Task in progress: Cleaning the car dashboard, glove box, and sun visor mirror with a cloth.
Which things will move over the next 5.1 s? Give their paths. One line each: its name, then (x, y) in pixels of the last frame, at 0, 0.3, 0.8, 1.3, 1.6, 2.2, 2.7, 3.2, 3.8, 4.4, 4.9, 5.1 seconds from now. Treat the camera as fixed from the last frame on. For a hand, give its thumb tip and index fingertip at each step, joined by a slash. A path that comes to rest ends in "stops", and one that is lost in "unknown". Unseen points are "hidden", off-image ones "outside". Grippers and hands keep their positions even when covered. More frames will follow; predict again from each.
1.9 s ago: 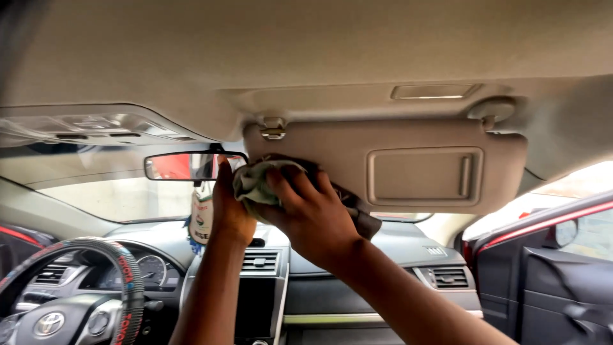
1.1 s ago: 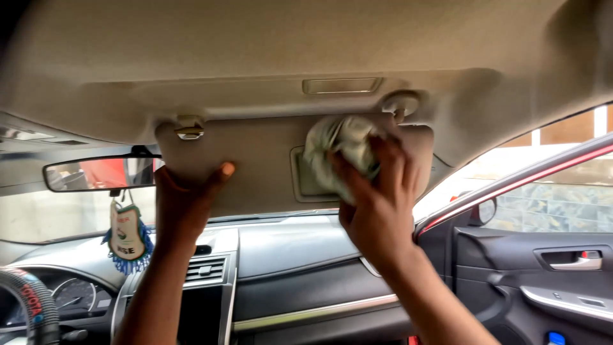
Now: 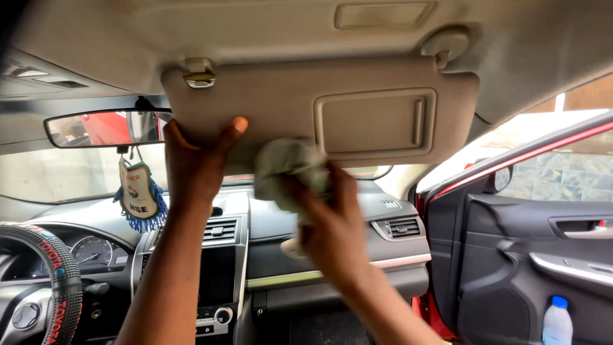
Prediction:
green and grey cloth with lettered band: (290, 177) (476, 113) (266, 123) (285, 97) (198, 104) (371, 136) (224, 107) (280, 106) (257, 113) (251, 124) (238, 114) (340, 124)
beige sun visor with vanity mirror: (324, 113) (325, 113) (336, 119) (349, 122) (349, 122) (334, 118) (334, 118) (338, 123) (339, 122) (332, 120) (331, 119) (342, 120)
left hand: (244, 125)/(199, 118) (241, 125)/(200, 119) (228, 135)/(202, 126) (210, 125)/(206, 130) (156, 132)/(195, 113) (340, 175)/(309, 149) (275, 113)/(197, 92) (322, 133)/(302, 73) (288, 140)/(259, 87) (285, 144)/(244, 95) (272, 134)/(226, 89) (351, 160)/(355, 100)
right hand: (309, 217)/(287, 177) (483, 151)/(507, 84) (276, 165)/(244, 123) (283, 143)/(270, 85) (204, 152)/(184, 120) (369, 152)/(399, 96) (450, 120)/(482, 88) (476, 92)/(442, 93) (464, 97)/(447, 93) (470, 97)/(453, 90) (473, 97)/(448, 94) (478, 99)/(459, 90)

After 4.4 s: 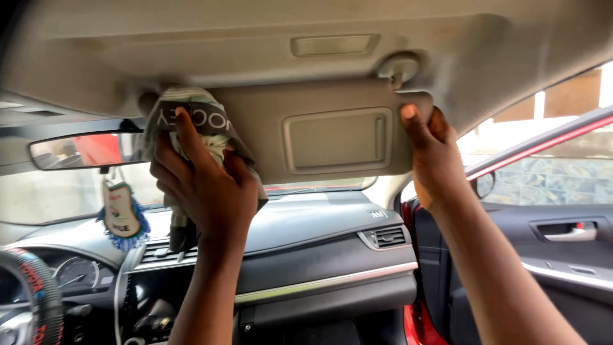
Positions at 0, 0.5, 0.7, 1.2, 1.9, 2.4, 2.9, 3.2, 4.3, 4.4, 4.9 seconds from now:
green and grey cloth with lettered band: (196, 139) (183, 129) (284, 137) (224, 130) (314, 153) (333, 175) (371, 162) (317, 139) (312, 130) (293, 132) (289, 126)
beige sun visor with vanity mirror: (287, 132) (287, 131) (297, 132) (299, 132) (299, 134) (291, 134) (291, 133) (283, 135) (277, 139) stops
left hand: (236, 158)/(186, 111) (223, 148)/(167, 106) (302, 172)/(294, 113) (248, 158)/(217, 96) (330, 183)/(326, 128) (338, 203)/(353, 155) (370, 191)/(390, 139) (331, 170)/(327, 107) (230, 105)/(226, 95) (225, 112)/(221, 92) (223, 105)/(223, 96)
right hand: (411, 108)/(400, 100) (414, 107)/(397, 105) (418, 109)/(405, 100) (417, 109)/(401, 101) (414, 109)/(402, 103) (416, 110)/(402, 99) (419, 111)/(407, 107) (418, 113)/(401, 106) (283, 168)/(251, 108) (265, 167)/(224, 125) (295, 157)/(257, 103)

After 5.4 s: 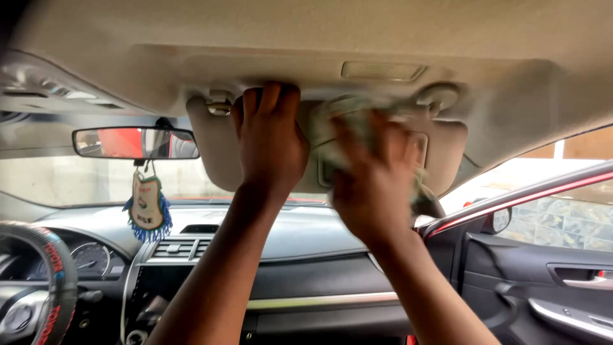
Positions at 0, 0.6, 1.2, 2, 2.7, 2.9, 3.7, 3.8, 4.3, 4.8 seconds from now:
green and grey cloth with lettered band: (359, 139) (386, 139) (385, 136) (434, 183) (440, 156) (434, 201) (441, 181) (442, 182) (383, 216) (396, 189)
left hand: (293, 122)/(296, 97) (286, 126)/(293, 94) (294, 131)/(297, 96) (293, 129)/(297, 101) (291, 135)/(298, 106) (293, 132)/(298, 101) (293, 134)/(297, 99) (294, 134)/(297, 99) (297, 135)/(299, 100) (296, 139)/(300, 101)
right hand: (349, 168)/(335, 117) (392, 172)/(380, 120) (389, 177)/(385, 119) (449, 195)/(462, 141) (455, 161)/(470, 117) (443, 202)/(462, 149) (433, 155)/(471, 119) (432, 157)/(468, 124) (387, 224)/(410, 173) (397, 189)/(426, 150)

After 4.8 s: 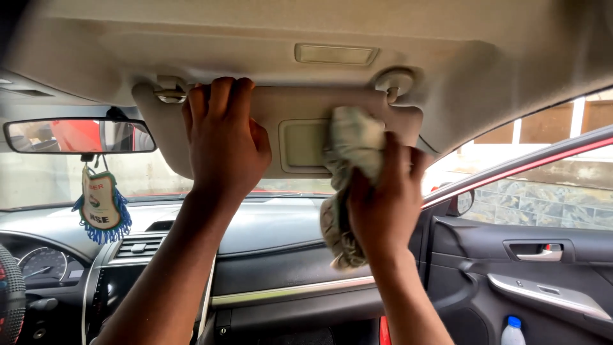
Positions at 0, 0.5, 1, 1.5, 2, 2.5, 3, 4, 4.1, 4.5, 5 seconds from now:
green and grey cloth with lettered band: (350, 172) (376, 169) (277, 179) (303, 141) (319, 162) (280, 124) (202, 121) (378, 216) (382, 217) (418, 228) (375, 199)
beige sun visor with vanity mirror: (278, 132) (286, 134) (309, 131) (314, 137) (320, 138) (317, 140) (304, 138) (292, 135) (292, 135) (283, 138) (280, 112)
left hand: (250, 125)/(250, 85) (251, 128)/(252, 88) (276, 190)/(249, 145) (291, 151)/(295, 107) (296, 163)/(309, 123) (288, 141)/(265, 81) (203, 125)/(172, 91) (361, 193)/(370, 184) (383, 197)/(389, 192) (240, 181)/(244, 169) (226, 136)/(227, 143)
right hand: (351, 173)/(375, 133) (384, 170)/(414, 137) (364, 188)/(368, 170) (426, 143)/(433, 142) (438, 128)/(419, 130) (431, 130)/(413, 129) (418, 131)/(402, 130) (412, 197)/(404, 176) (395, 221)/(400, 181) (439, 205)/(442, 182) (413, 151)/(417, 130)

